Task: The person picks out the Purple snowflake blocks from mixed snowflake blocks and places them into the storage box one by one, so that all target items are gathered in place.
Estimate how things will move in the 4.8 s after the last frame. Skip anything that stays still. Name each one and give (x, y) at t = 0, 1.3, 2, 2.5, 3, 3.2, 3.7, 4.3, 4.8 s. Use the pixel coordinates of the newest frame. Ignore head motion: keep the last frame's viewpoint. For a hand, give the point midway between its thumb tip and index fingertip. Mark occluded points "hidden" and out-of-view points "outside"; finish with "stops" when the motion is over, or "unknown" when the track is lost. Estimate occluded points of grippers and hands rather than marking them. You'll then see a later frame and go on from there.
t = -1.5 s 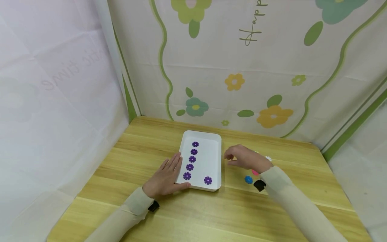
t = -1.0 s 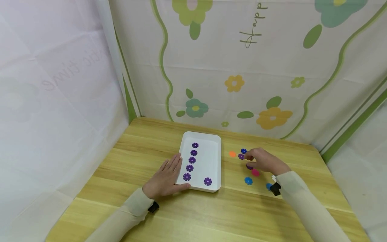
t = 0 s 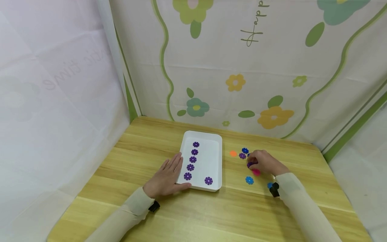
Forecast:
purple snowflake block: (250, 165) (234, 159) (212, 166) (210, 169) stops
right hand: (249, 167) (236, 159) (213, 166) (210, 168) (209, 168) (214, 162) (240, 154) (243, 156) (241, 158)

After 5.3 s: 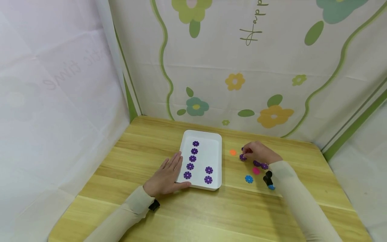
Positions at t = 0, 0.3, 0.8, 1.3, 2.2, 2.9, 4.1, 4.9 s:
purple snowflake block: (243, 157) (240, 153) (227, 150) (213, 154) (210, 161) stops
right hand: (245, 157) (244, 154) (229, 151) (214, 154) (209, 159) (226, 153) (257, 165) (257, 165)

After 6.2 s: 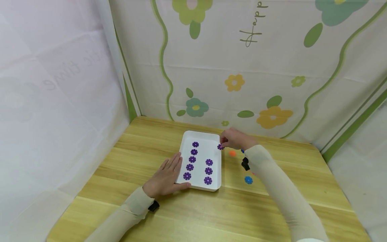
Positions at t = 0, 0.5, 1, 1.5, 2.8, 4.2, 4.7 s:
purple snowflake block: (221, 147) (211, 152) (210, 153) stops
purple snowflake block: (264, 167) (264, 167) (264, 167) (264, 167) (264, 167) (256, 158) (233, 147)
right hand: (222, 148) (212, 152) (210, 153) (212, 150) (266, 167) (257, 158) (234, 148)

